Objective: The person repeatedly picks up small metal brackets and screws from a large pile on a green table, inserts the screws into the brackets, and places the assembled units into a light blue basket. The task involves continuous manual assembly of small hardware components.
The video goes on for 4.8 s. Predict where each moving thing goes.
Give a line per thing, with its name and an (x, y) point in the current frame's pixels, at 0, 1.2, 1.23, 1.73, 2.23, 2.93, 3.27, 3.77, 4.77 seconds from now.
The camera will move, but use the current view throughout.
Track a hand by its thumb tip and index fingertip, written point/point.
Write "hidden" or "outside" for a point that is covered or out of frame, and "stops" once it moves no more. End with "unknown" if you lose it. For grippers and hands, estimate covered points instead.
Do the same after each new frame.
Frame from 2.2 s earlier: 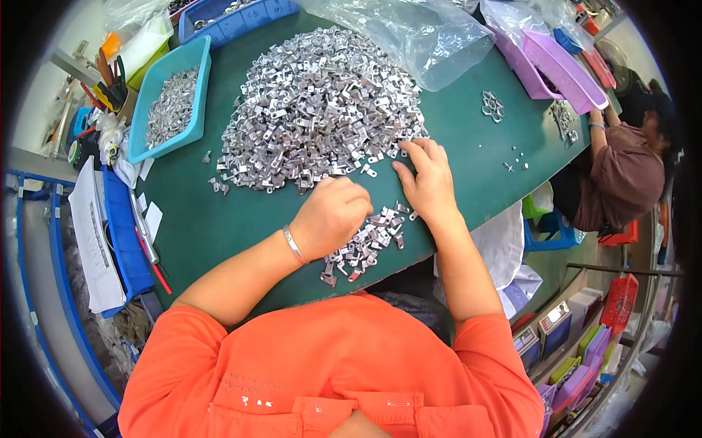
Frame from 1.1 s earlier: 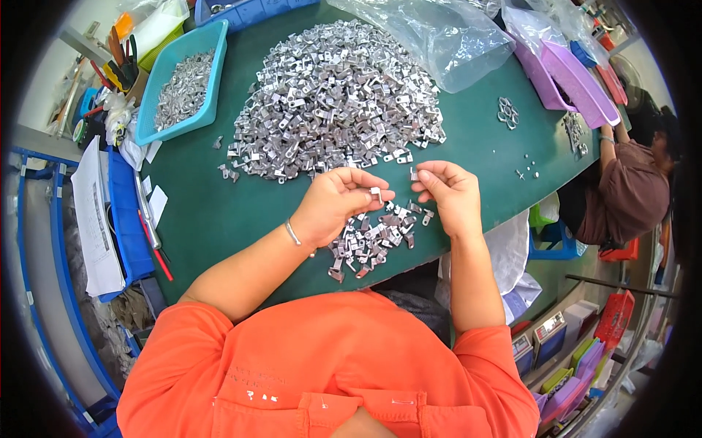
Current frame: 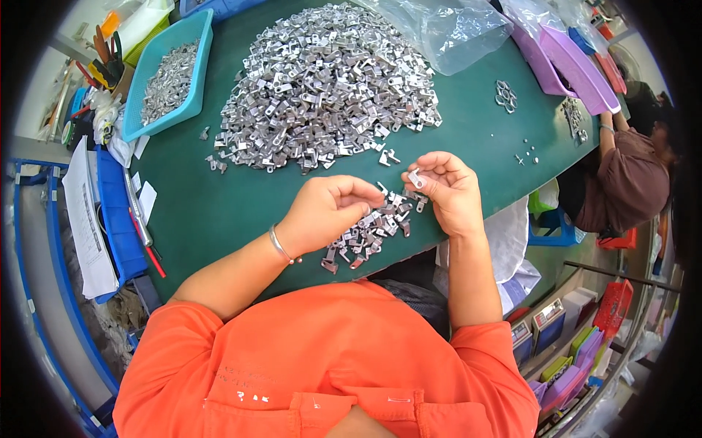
small heap of metal brackets: (371, 228) (371, 228) (371, 228) (371, 228) (371, 228) (371, 228) (371, 228) (371, 228) (442, 203)
small metal bracket: hidden (398, 170) (397, 170) (393, 159) (387, 171) (370, 168) hidden hidden hidden
small metal bracket: hidden hidden hidden hidden hidden (378, 153) (375, 153) (406, 165) hidden
left hand: (367, 207)/(378, 197) (359, 207)/(363, 208) (359, 208)/(363, 208) (372, 179)/(377, 154) (375, 169)/(379, 160) (351, 156)/(352, 149) (160, 88)/(158, 84) (358, 184)/(363, 171) (417, 214)/(431, 175)
right hand: (415, 177)/(418, 160) (408, 169)/(405, 160) (409, 169)/(406, 160) (401, 170)/(403, 160) (395, 168)/(388, 157) (407, 161)/(393, 150) (392, 162)/(388, 152) (420, 160)/(412, 156) (425, 223)/(438, 173)

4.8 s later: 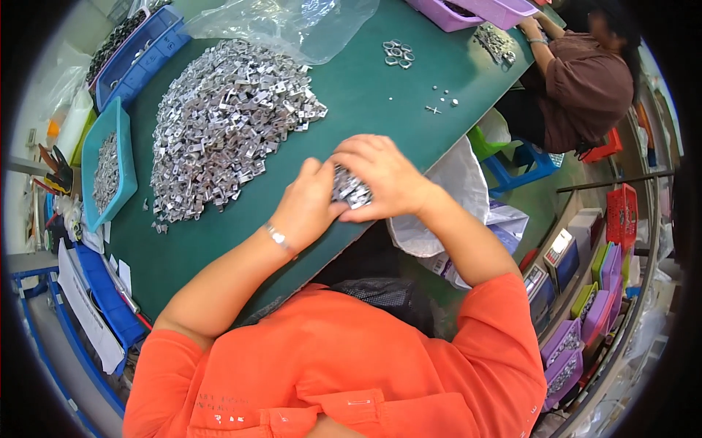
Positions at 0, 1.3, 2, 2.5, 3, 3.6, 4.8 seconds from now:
small metal bracket: hidden (293, 215) (293, 239) (272, 265) stops
small metal bracket: hidden hidden (264, 242) (270, 264) (265, 270) (252, 266) (265, 262)
small metal bracket: hidden hidden hidden (266, 222) (287, 247) (274, 256) (275, 252)
left hand: (342, 207)/(339, 165) (256, 233)/(250, 214) (260, 247)/(255, 242) (270, 271)/(263, 261) (264, 274)/(261, 262) (253, 272)/(248, 264) (260, 268)/(254, 256)
right hand: (349, 213)/(339, 161) (301, 198)/(279, 187) (304, 248)/(301, 237) (283, 225)/(280, 216) (299, 239)/(296, 237) (291, 243)/(276, 237) (291, 254)/(282, 238)

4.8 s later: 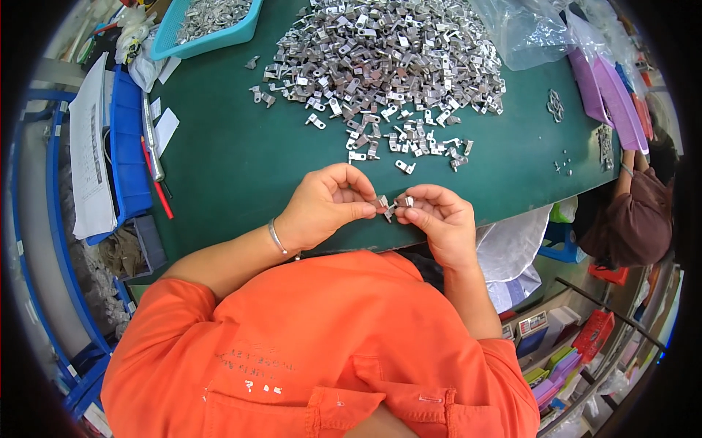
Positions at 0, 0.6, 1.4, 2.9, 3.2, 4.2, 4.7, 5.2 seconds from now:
small metal bracket: (404, 201) (398, 204) (388, 210) stops
small metal bracket: hidden hidden hidden (364, 143) (383, 164) (368, 194) stops
small metal bracket: hidden hidden hidden hidden hidden (360, 141) (364, 166) (348, 170)
left hand: (371, 206)/(370, 191) (364, 206)/(360, 197) (369, 216)/(373, 202) (306, 135)/(301, 129) (195, 0)/outside (346, 168)/(344, 152) (354, 174)/(356, 163) (307, 112)/(304, 101)
right hand: (409, 211)/(407, 191) (403, 213)/(402, 191) (390, 211)/(390, 194) (377, 159)/(375, 147) (391, 168)/(389, 164) (374, 146)/(368, 134) (376, 173)/(382, 159) (410, 149)/(399, 137)

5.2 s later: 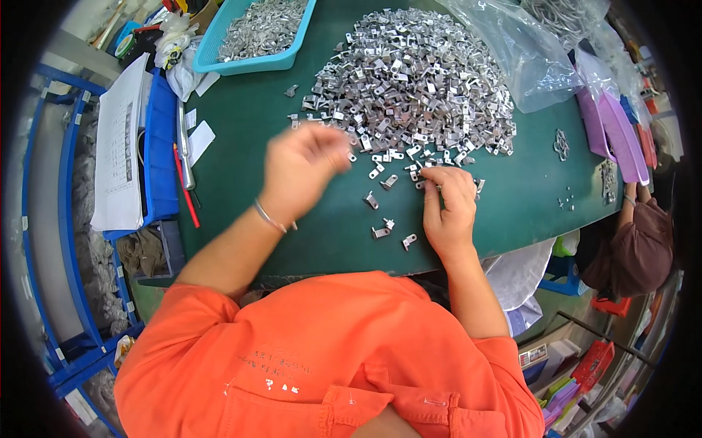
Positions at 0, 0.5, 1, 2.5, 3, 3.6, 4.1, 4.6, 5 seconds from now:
small metal bracket: (372, 200) (371, 202) (377, 234) hidden hidden hidden hidden hidden hidden
small metal bracket: hidden (390, 195) (393, 226) hidden hidden hidden hidden hidden hidden
small metal bracket: hidden hidden hidden (398, 209) (401, 208) (400, 214) (397, 215) (392, 229) (282, 36)
small metal bracket: hidden hidden hidden (416, 200) (414, 204) (413, 206) (406, 211) (401, 223) hidden
left hand: (341, 145)/(339, 134) (364, 205)/(371, 188) (378, 238)/(378, 222) (383, 205)/(391, 195) (383, 204)/(392, 194) (386, 207)/(392, 196) (388, 210)/(396, 196) (386, 221)/(397, 205) (290, 52)/(290, 40)
right hand: (429, 185)/(421, 173) (403, 196)/(404, 192) (410, 217)/(413, 213) (420, 215)/(434, 187) (418, 221)/(434, 187) (415, 224)/(434, 192) (409, 224)/(431, 188) (406, 228)/(417, 209) (441, 182)/(443, 175)

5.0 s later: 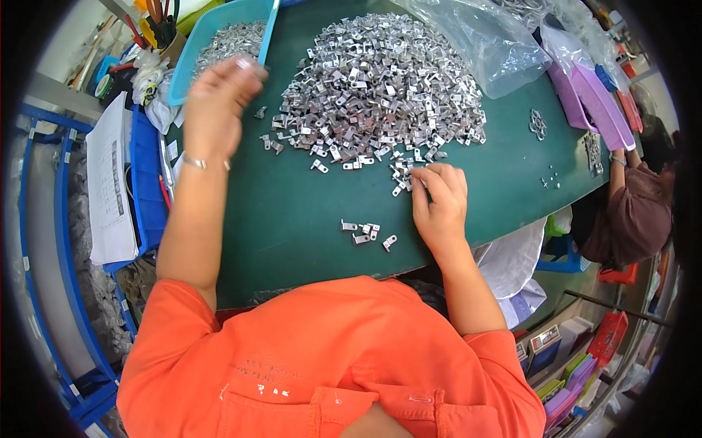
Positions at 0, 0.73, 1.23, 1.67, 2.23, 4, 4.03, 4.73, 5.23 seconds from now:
small metal bracket: hidden hidden (428, 204) (429, 200) (412, 212) hidden hidden hidden hidden
small metal bracket: hidden hidden hidden hidden hidden (425, 206) (429, 206) (419, 190) hidden
small metal bracket: hidden hidden hidden hidden hidden (407, 188) (409, 187) (381, 190) hidden
left hand: (253, 78)/(252, 65) (362, 159)/(365, 153) (371, 173)/(374, 163) (378, 202)/(382, 192) (381, 209)/(387, 187) (403, 193)/(409, 181) (404, 191)/(407, 180) (379, 188)/(387, 181) (387, 191)/(399, 179)
right hand: (415, 181)/(416, 174) (417, 195)/(419, 191) (433, 195)/(431, 184) (430, 202)/(434, 191) (422, 213)/(418, 204) (430, 204)/(427, 201) (436, 203)/(430, 200) (429, 185)/(424, 183) (418, 174)/(413, 166)

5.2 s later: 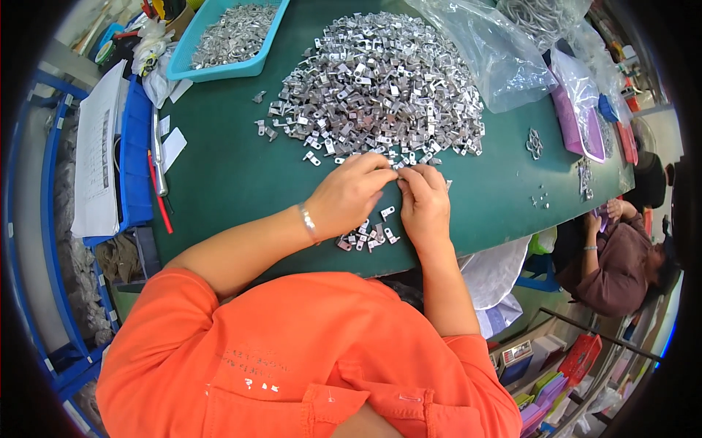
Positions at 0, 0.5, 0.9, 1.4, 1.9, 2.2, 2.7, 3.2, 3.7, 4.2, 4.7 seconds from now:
small metal bracket: (399, 172) (386, 212) hidden hidden hidden hidden hidden hidden hidden hidden hidden
small metal bracket: hidden (428, 178) (406, 173) hidden hidden hidden hidden hidden hidden hidden hidden
small metal bracket: hidden hidden hidden hidden (398, 195) (418, 200) hidden hidden hidden hidden hidden
small metal bracket: hidden hidden hidden hidden hidden hidden (385, 175) (389, 202) (362, 224) hidden hidden
small metal bracket: hidden hidden hidden hidden (433, 181) (433, 181) (433, 181) (433, 181) (433, 181) (419, 209) hidden
small metal bracket: hidden hidden hidden hidden hidden hidden hidden hidden hidden (363, 162) (372, 194)
left hand: (376, 191)/(390, 180) (370, 187)/(376, 175) (364, 192)/(370, 175) (364, 172)/(369, 159) (380, 179)/(384, 167) (381, 176)/(385, 168) (380, 178)/(383, 169) (380, 197)/(385, 191) (354, 222)/(354, 220) (362, 168)/(365, 154) (364, 200)/(369, 186)
right hand: (409, 177)/(406, 169) (404, 204)/(399, 200) (411, 175)/(410, 170) (394, 163)/(395, 159) (401, 200)/(410, 198) (428, 189)/(422, 196) (399, 194)/(401, 186) (408, 207)/(407, 194) (421, 198)/(421, 194) (424, 204)/(425, 198) (439, 192)/(444, 184)

